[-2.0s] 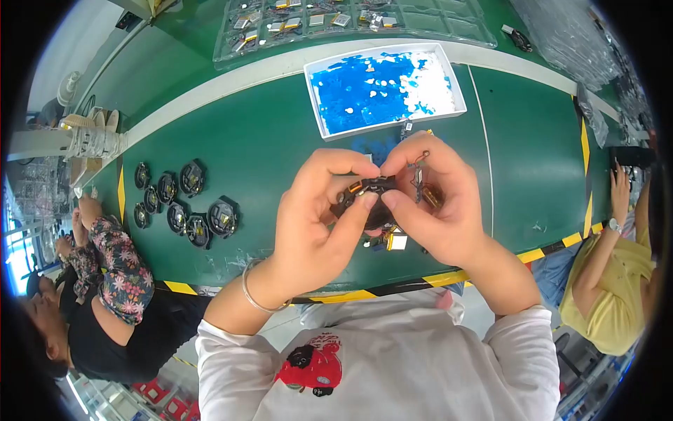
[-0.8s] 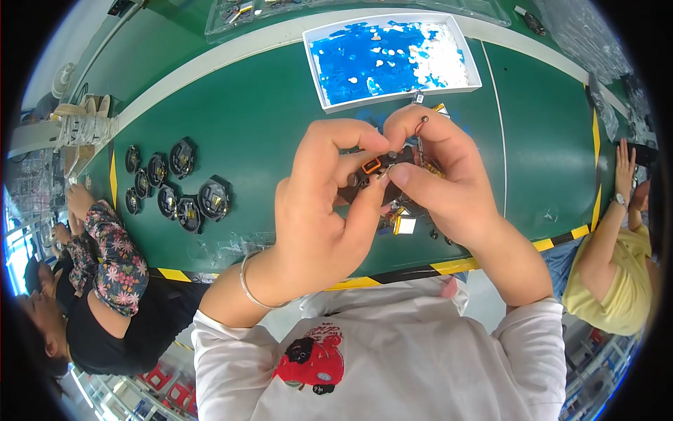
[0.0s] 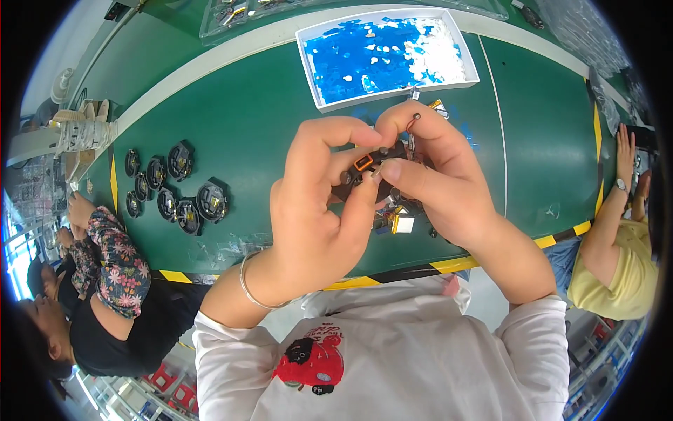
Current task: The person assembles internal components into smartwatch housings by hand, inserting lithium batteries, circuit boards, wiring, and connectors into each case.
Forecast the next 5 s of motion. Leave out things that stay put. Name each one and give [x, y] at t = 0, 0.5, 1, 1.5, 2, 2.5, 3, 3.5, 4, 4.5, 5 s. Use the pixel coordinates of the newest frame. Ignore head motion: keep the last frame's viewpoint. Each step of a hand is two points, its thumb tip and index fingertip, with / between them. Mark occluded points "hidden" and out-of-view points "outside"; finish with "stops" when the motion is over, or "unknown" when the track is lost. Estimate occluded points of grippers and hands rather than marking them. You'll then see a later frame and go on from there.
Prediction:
black smartwatch housing: [371, 176] [374, 174] [367, 169] [367, 169] [354, 160] [348, 147] [347, 151] [355, 149] [362, 156] [362, 158] [352, 168]
battery and circuit board assembly with wires: [411, 147] [411, 143] [420, 144] [419, 141] [433, 132] [428, 155] [424, 164] [424, 163] [422, 166] [426, 177] [424, 174]
left hand: [370, 170]/[357, 131] [371, 172]/[375, 137] [368, 160]/[370, 130] [368, 160]/[366, 132] [350, 141]/[345, 115] [342, 132]/[337, 105] [347, 142]/[343, 110] [360, 150]/[357, 102] [366, 159]/[368, 125] [373, 162]/[383, 131] [360, 156]/[367, 145]
right hand: [385, 169]/[381, 143] [385, 167]/[380, 139] [396, 171]/[385, 130] [397, 170]/[379, 129] [424, 153]/[419, 115] [425, 159]/[422, 143] [421, 174]/[417, 160] [414, 167]/[408, 151] [420, 167]/[417, 156] [414, 167]/[407, 152] [400, 166]/[399, 155]

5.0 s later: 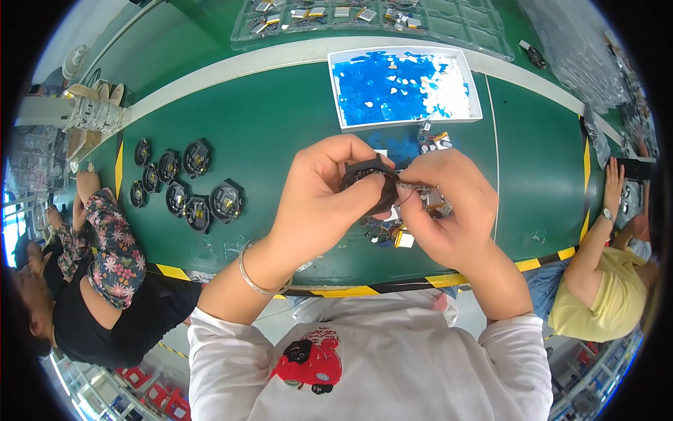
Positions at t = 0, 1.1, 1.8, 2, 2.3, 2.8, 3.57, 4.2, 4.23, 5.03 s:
black smartwatch housing: [370, 185] [363, 187] [359, 197] [365, 190] [364, 190] [340, 179] [375, 178] [385, 172] [385, 173] [392, 174]
battery and circuit board assembly with wires: [431, 196] [407, 180] [385, 156] [381, 142] [375, 140] [346, 127] [385, 134] [394, 130] stops
left hand: [379, 175]/[385, 166] [366, 176]/[380, 166] [384, 158]/[387, 175] [382, 149]/[392, 161] [384, 156]/[387, 157] [359, 142]/[361, 141] [380, 172]/[395, 146] [388, 181]/[399, 143] [389, 181]/[399, 142] [402, 189]/[406, 144]
right hand: [410, 187]/[412, 178] [417, 188]/[419, 174] [422, 169]/[417, 154] [409, 180]/[410, 170] [403, 179]/[405, 175] [456, 147]/[448, 137] [417, 177]/[421, 158] [414, 176]/[414, 167] [415, 176]/[413, 167] [414, 174]/[417, 172]

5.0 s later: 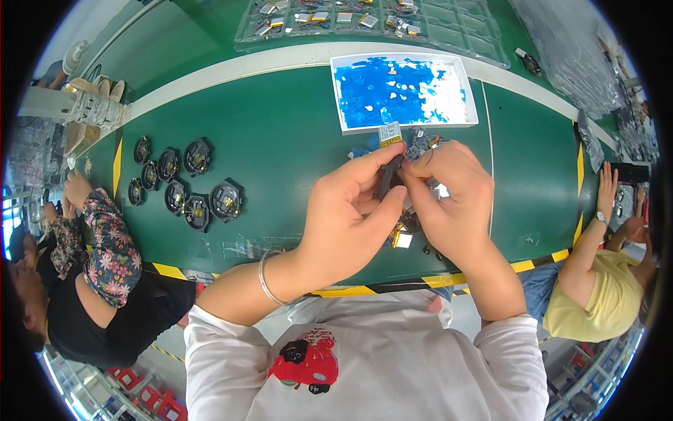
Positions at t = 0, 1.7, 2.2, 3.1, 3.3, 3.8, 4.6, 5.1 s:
black smartwatch housing: [390, 177] [566, 171] [566, 171] [566, 171] [566, 171] [566, 171] hidden hidden
battery and circuit board assembly with wires: [391, 136] [572, 158] [572, 158] [572, 158] [572, 158] [572, 158] hidden hidden
battery and circuit board assembly with wires: hidden hidden [396, 159] [379, 167] [382, 166] [375, 163] [380, 169] [387, 175]
left hand: [400, 191]/[405, 147] [405, 136]/[413, 129] [377, 149]/[392, 133] [372, 174]/[386, 141] [369, 171]/[383, 138] [361, 158]/[374, 136] [372, 158]/[378, 150] [380, 177]/[390, 166]
right hand: [412, 176]/[415, 174] [582, 267]/[582, 272] outside [419, 159]/[414, 151] [419, 155]/[415, 147] [426, 149]/[424, 140] [420, 150]/[416, 137] [395, 161]/[385, 150]

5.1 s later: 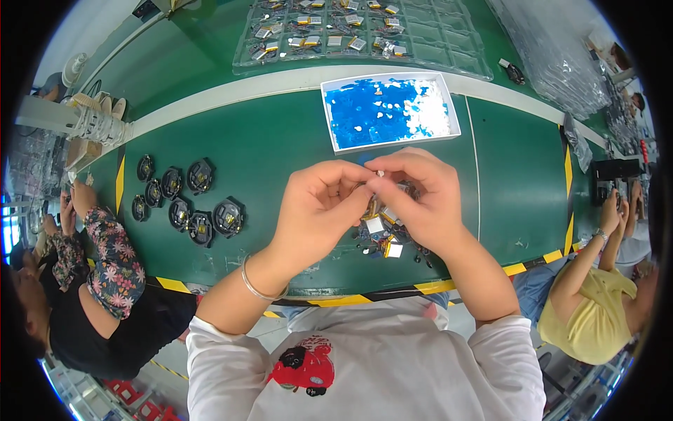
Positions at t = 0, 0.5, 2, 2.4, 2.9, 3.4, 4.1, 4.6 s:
battery and circuit board assembly with wires: [375, 189] [375, 189] [374, 194] [369, 187] [416, 164] [410, 166] [432, 164] [429, 185]
black smartwatch housing: [145, 168] [145, 168] [145, 168] [145, 168] [145, 168] [179, 134] [309, 121] [362, 168]
black smartwatch housing: [154, 193] [154, 193] [154, 193] [154, 193] [154, 193] [193, 165] [216, 152] [239, 140]
black smartwatch housing: [172, 183] [172, 183] [172, 183] [172, 183] [172, 183] [217, 157] [242, 156] [269, 154]
black smartwatch housing: [201, 176] [201, 176] [201, 176] [201, 176] [201, 176] [245, 168] [278, 185] [278, 185]
black smartwatch housing: [180, 214] [180, 214] [180, 214] [180, 214] [180, 214] [208, 198] [219, 196] [230, 195]
black smartwatch housing: [201, 228] [201, 228] [201, 228] [201, 228] [201, 228] [220, 228] [220, 233] [220, 237]
black smartwatch housing: [228, 217] [228, 217] [228, 217] [228, 217] [228, 217] [256, 215] [253, 226] [253, 226]
left hand: [369, 192]/[378, 181] [368, 189]/[377, 178] [372, 192]/[376, 185] [362, 181]/[368, 177] [295, 203]/[288, 162] [206, 165]/[182, 136] [312, 121]/[311, 102] [369, 175]/[373, 148]
right hand: [382, 176]/[373, 167] [387, 178]/[383, 166] [389, 185]/[392, 178] [440, 129]/[439, 114] [421, 159]/[421, 147] [408, 170]/[405, 152] [429, 162]/[431, 152] [410, 185]/[415, 174]

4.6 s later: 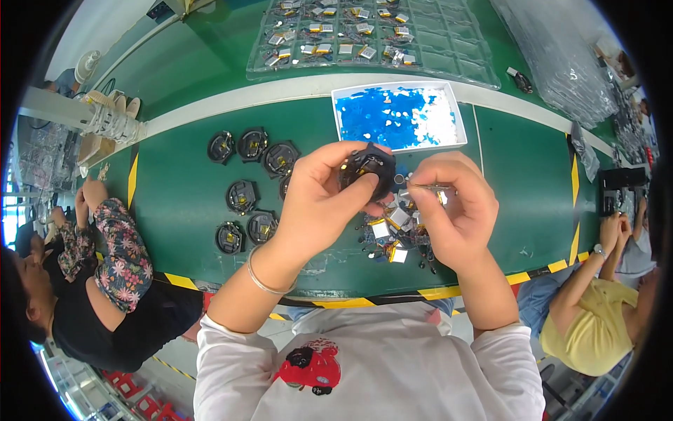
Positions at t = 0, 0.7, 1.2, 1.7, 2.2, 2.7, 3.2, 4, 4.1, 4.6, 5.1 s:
battery and circuit board assembly with wires: [433, 192] [415, 201] [411, 201] [409, 203] [407, 202] [388, 170] [401, 174] [384, 177] [381, 166] [374, 169] [351, 146]
black smartwatch housing: [368, 174] [371, 184] [370, 183] [369, 184] [371, 185] [358, 180] [372, 193] [368, 208] [365, 205] [359, 198] [348, 188]
left hand: [375, 181]/[380, 154] [379, 189]/[388, 160] [380, 189]/[391, 163] [379, 190]/[391, 166] [381, 190]/[390, 164] [372, 170]/[377, 163] [376, 184]/[386, 178] [390, 202]/[388, 193] [385, 191]/[386, 184] [379, 190]/[383, 181] [364, 160]/[367, 158]
right hand: [415, 192]/[419, 181] [409, 187]/[407, 178] [407, 187]/[405, 180] [404, 191]/[404, 183] [402, 189]/[401, 179] [397, 184]/[397, 166] [411, 179]/[410, 174] [410, 181]/[400, 167] [408, 183]/[401, 172] [401, 189]/[402, 187] [413, 173]/[406, 159]

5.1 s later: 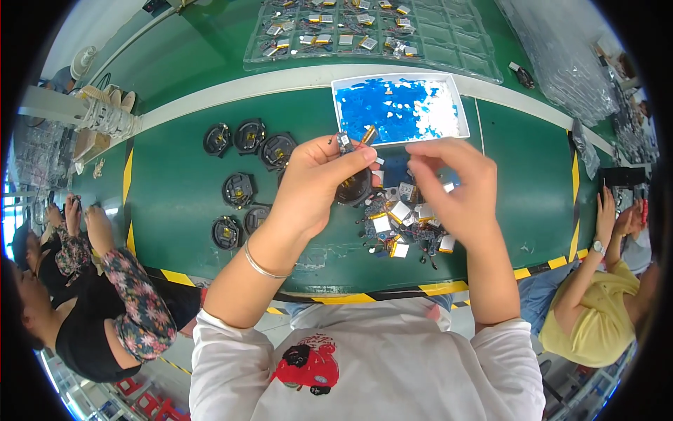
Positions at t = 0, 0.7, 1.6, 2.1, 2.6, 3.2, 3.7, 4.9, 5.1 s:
battery and circuit board assembly with wires: [357, 140] [384, 135] [387, 146] [424, 164] [508, 175] [565, 187] [565, 187] hidden hidden
battery and circuit board assembly with wires: hidden hidden hidden hidden [375, 188] [380, 185] [375, 186] [388, 194] [391, 192]
black smartwatch housing: [352, 183] [379, 182] [373, 178] [409, 183] [552, 153] [563, 165] [563, 165] hidden hidden
left hand: [367, 153]/[370, 152] [379, 169]/[388, 152] [382, 176]/[392, 150] [393, 183]/[396, 175] [369, 199]/[371, 191] [383, 186]/[381, 132] [370, 165]/[369, 153] [387, 176]/[395, 175] [389, 180]/[396, 177]
right hand: [417, 167]/[410, 153] [409, 175]/[413, 163] [398, 174]/[397, 167] [427, 151]/[427, 135] [565, 141]/[578, 144] [392, 199]/[382, 155] [398, 217]/[406, 214] [408, 178]/[404, 158] [401, 170]/[403, 162]

